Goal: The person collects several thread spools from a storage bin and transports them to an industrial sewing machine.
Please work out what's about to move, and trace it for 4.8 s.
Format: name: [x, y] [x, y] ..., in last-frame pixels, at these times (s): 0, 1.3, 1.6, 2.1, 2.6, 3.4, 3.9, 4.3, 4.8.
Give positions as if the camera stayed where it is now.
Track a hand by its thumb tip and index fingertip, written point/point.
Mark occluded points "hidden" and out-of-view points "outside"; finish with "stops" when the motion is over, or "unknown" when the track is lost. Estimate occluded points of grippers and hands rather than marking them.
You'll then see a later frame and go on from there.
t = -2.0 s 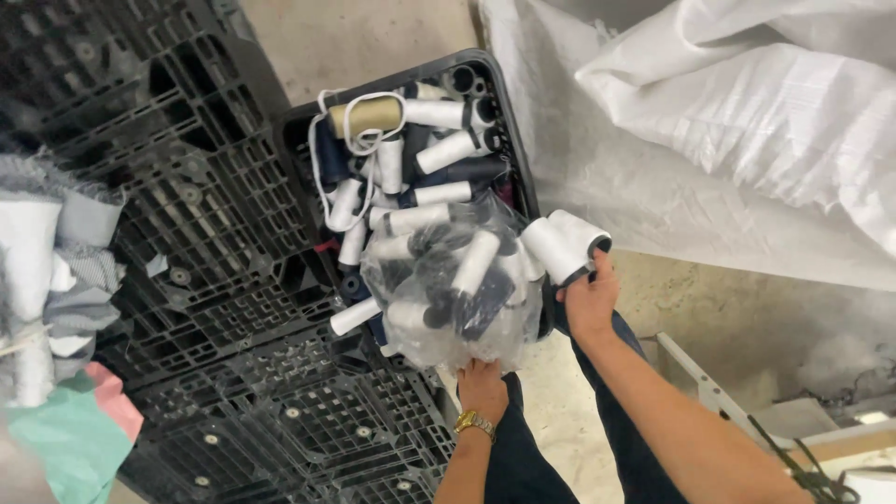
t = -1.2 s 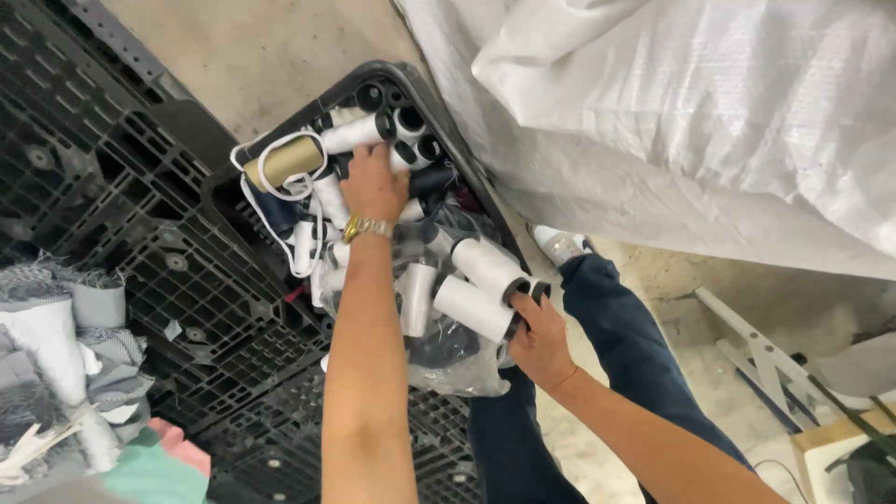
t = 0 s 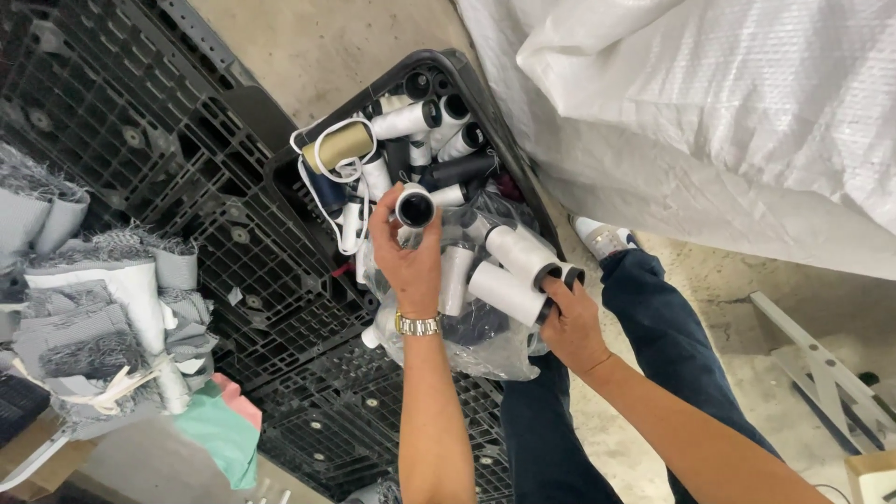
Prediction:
large white thread spool: [508, 294] [508, 295] [509, 295] [507, 296] [508, 296] [510, 274] [565, 209] [547, 231] [661, 283]
white thread spool: [521, 255] [518, 256] [519, 258] [518, 259] [518, 256] [527, 239] [512, 230] [485, 261] [577, 294]
white thread spool: [552, 263] [549, 252] [549, 252] [547, 255] [552, 265] [496, 295] [526, 215] [493, 223] [600, 256]
thin white thread spool: [413, 207] hidden hidden [435, 210] [404, 226] [414, 277] [446, 334] [464, 363] [508, 428]
white thread spool: [448, 119] [456, 106] [459, 123] [456, 169] [419, 194] [404, 199] [413, 237] [443, 274] [533, 350]
purple thread snips: hidden hidden hidden hidden hidden hidden [563, 309] [547, 344] [628, 401]
left hand: [439, 208]/[397, 191] [463, 148]/[465, 114] [454, 156]/[451, 140] [462, 192]/[436, 188] [441, 207]/[395, 177] [373, 209]/[375, 206] [410, 256]/[440, 245] [455, 298]/[464, 268] [535, 362]/[533, 304]
right hand: [562, 295]/[536, 284] [562, 298]/[533, 285] [562, 295]/[534, 281] [561, 297]/[536, 286] [558, 301]/[538, 288] [558, 281]/[546, 266] [549, 256]/[560, 259] [533, 280]/[528, 272] [628, 343]/[629, 329]

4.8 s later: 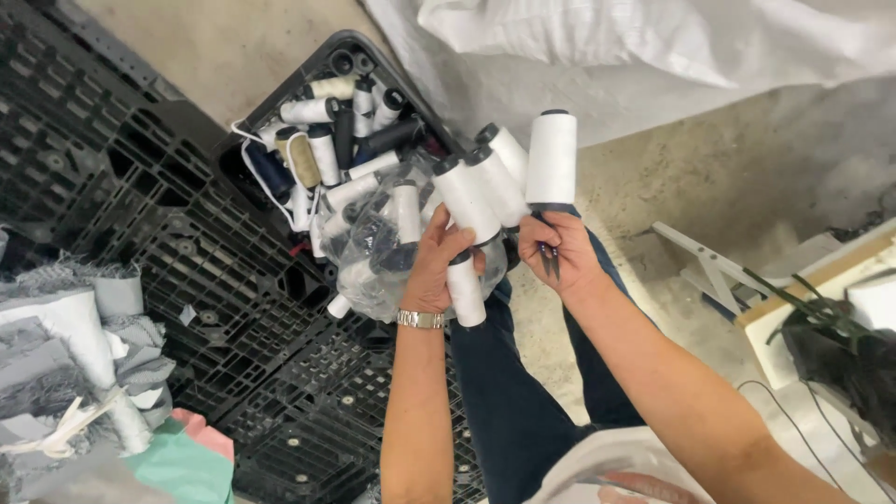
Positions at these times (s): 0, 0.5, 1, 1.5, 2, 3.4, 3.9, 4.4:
large white thread spool: [552, 162] [710, 223] [765, 301] [795, 302] [784, 293] [552, 276] [507, 257] [445, 152]
white thread spool: [497, 186] [665, 225] [765, 304] [788, 336] [754, 354] [608, 274] [538, 221] [459, 182]
white thread spool: [507, 153] [708, 195] [834, 284] [854, 314] [803, 323] hidden hidden [475, 149]
thin white thread spool: [465, 288] [594, 340] [704, 446] [694, 461] [636, 443] [519, 418] [491, 376] [494, 354]
white thread spool: [466, 200] [661, 247] [812, 366] [787, 383] [697, 366] [536, 352] [499, 310] [486, 296]
purple thread snips: [549, 258] [669, 324] [721, 405] [754, 430] [755, 438] [642, 378] [588, 291] [500, 213]
left hand: [475, 235]/[466, 196] [650, 293]/[655, 238] [787, 414]/[810, 347] [777, 420]/[784, 369] [698, 406]/[698, 346] [538, 360]/[529, 324] [490, 319]/[486, 291] [478, 302]/[475, 279]
right hand: [539, 213]/[539, 204] [680, 281]/[691, 260] [767, 359]/[785, 328] [789, 388]/[807, 368] [784, 398]/[788, 380] [608, 323]/[633, 318] [548, 261]/[565, 250] [472, 165]/[483, 160]

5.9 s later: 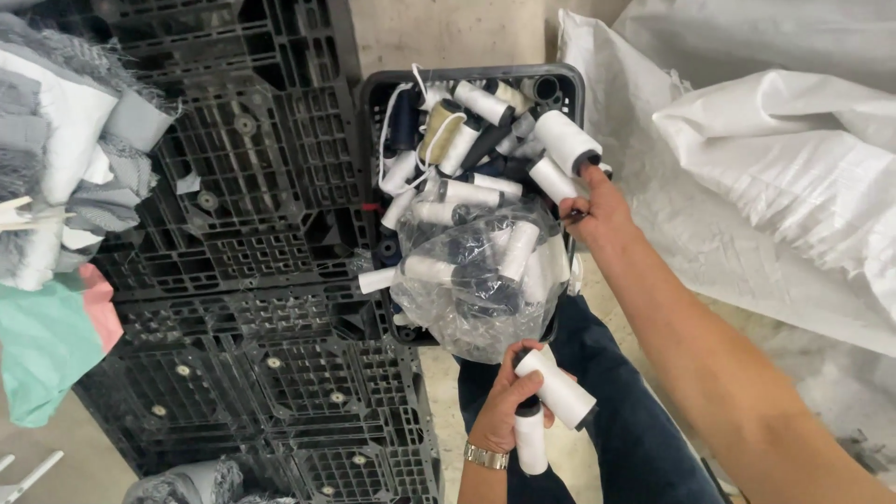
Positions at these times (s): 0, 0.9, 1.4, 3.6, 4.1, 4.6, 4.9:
large white thread spool: [566, 141] [538, 155] stops
white thread spool: [554, 182] [576, 223] [488, 282] hidden hidden [561, 421] [549, 421]
white thread spool: hidden [569, 254] hidden hidden hidden [552, 391] [541, 391]
thin white thread spool: [531, 437] [521, 417] [467, 390] hidden [417, 251] [432, 251] [425, 258]
white thread spool: [556, 388] [536, 358] [486, 324] hidden hidden [589, 408] [577, 410]
white thread spool: [399, 172] [399, 172] [399, 172] [427, 199] [420, 190] [439, 195] [419, 181]
purple thread snips: [574, 217] [619, 299] [557, 324] hidden hidden [611, 459] [598, 465]
left hand: [543, 374]/[538, 350] [508, 350]/[512, 323] [454, 319]/[451, 308] [451, 205]/[430, 177] [446, 201]/[422, 176] [429, 185]/[425, 179] [400, 191]/[397, 188]
right hand: [581, 165]/[586, 180] [592, 237]/[602, 241] [526, 317]/[522, 289] unknown

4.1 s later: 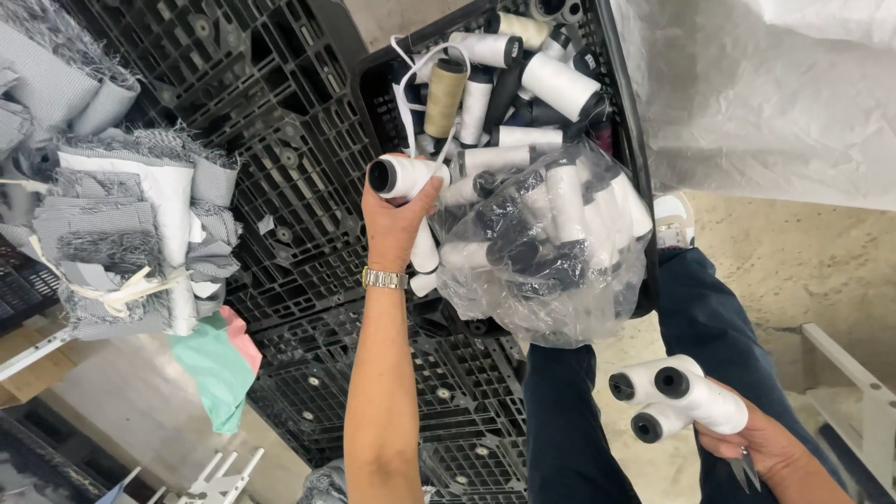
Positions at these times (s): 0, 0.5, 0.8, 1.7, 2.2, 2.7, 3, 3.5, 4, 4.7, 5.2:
white thread spool: hidden [664, 415] [659, 410] [868, 471] hidden hidden hidden hidden hidden outside outside
white thread spool: hidden [645, 377] [643, 373] outside hidden hidden hidden hidden hidden hidden outside
thin white thread spool: [423, 245] [443, 240] [433, 251] outside outside outside outside hidden hidden outside hidden
white thread spool: hidden [702, 395] [698, 393] outside hidden hidden hidden hidden outside outside outside
white thread spool: [406, 176] [432, 175] [400, 166] outside hidden hidden hidden hidden hidden hidden hidden
purple thread snips: hidden [746, 463] [741, 465] outside outside outside hidden outside outside outside outside
left hand: [439, 180]/[407, 159] [415, 168]/[415, 162] [377, 185]/[382, 181] outside unknown

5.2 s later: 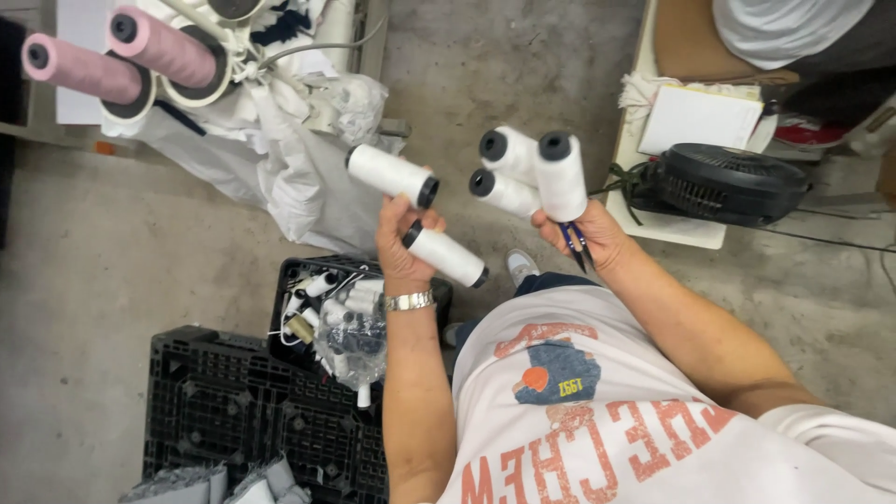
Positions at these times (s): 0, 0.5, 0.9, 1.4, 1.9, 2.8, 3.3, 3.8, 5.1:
white thread spool: [504, 193] [468, 211] [449, 230] [461, 287] [478, 318] [457, 314] [513, 210] [578, 134] outside
white thread spool: [512, 153] [461, 174] [433, 203] [444, 269] [463, 301] [441, 291] [495, 175] [573, 95] outside
thin white thread spool: [445, 256] [420, 288] [391, 333] [346, 413] [280, 387] hidden hidden hidden hidden
white thread spool: [561, 176] [509, 175] [482, 196] [485, 249] [500, 288] [486, 280] [538, 184] [605, 133] outside
white thread spool: [391, 175] [365, 222] [330, 297] [294, 410] [233, 400] [393, 357] [461, 264] [490, 66] outside
purple thread snips: [575, 244] [548, 244] [533, 252] [521, 289] [522, 331] [517, 330] [586, 242] [632, 196] outside
left hand: [404, 198]/[400, 172] [374, 241]/[379, 219] [338, 298]/[353, 291] [303, 401]/[304, 400] [247, 387]/[242, 397] [396, 361]/[386, 345] [445, 236]/[453, 239] [497, 48]/[461, 34] outside
right hand: [557, 208]/[541, 197] [522, 218]/[514, 206] [494, 233]/[502, 219] [499, 285]/[480, 266] [506, 326]/[493, 297] [500, 330]/[500, 320] [557, 220]/[533, 210] [615, 158]/[594, 133] outside

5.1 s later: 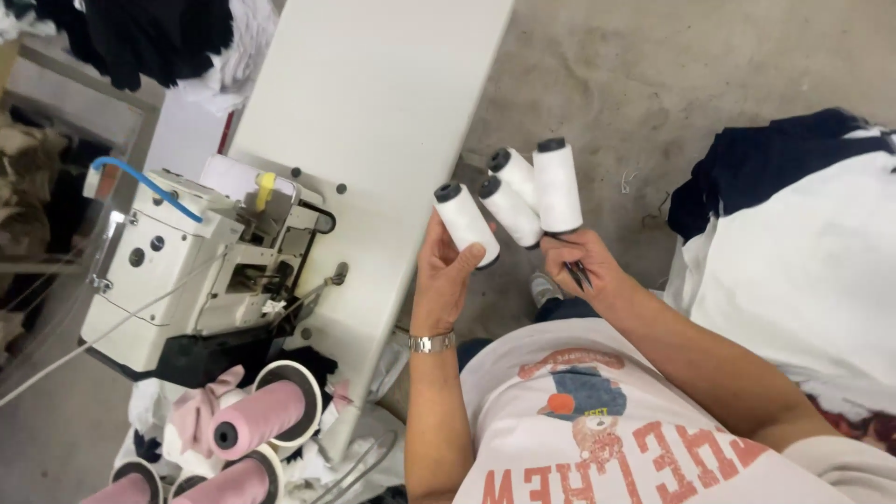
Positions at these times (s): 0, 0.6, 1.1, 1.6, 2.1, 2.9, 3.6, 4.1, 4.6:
white thread spool: [510, 211] [422, 195] [346, 198] [350, 210] stops
white thread spool: [515, 176] [424, 164] [393, 171] [388, 176] [407, 187] [396, 181] stops
white thread spool: [557, 186] [455, 171] [404, 165] [374, 152] [383, 149] [391, 159] [397, 142] stops
white thread spool: [466, 225] [399, 211] [337, 221] [356, 237] [362, 231] stops
purple thread snips: [575, 270] [493, 235] [460, 195] [435, 174] [433, 139] [437, 147] [496, 124] [449, 197] [316, 429]
left hand: [482, 242]/[449, 194] [418, 181]/[403, 179] [353, 197]/[333, 199] [370, 213]/[320, 225] [398, 167]/[401, 165] [403, 155]/[368, 154] [440, 235]/[431, 233] [253, 471]/outside outside
right hand: [549, 234]/[572, 234] [459, 202]/[450, 188] [422, 178]/[411, 166] [389, 165]/[389, 150] [409, 154]/[389, 135] [378, 141]/[395, 152] [473, 115]/[465, 123] [441, 193]/[444, 194] [311, 431]/[308, 432]

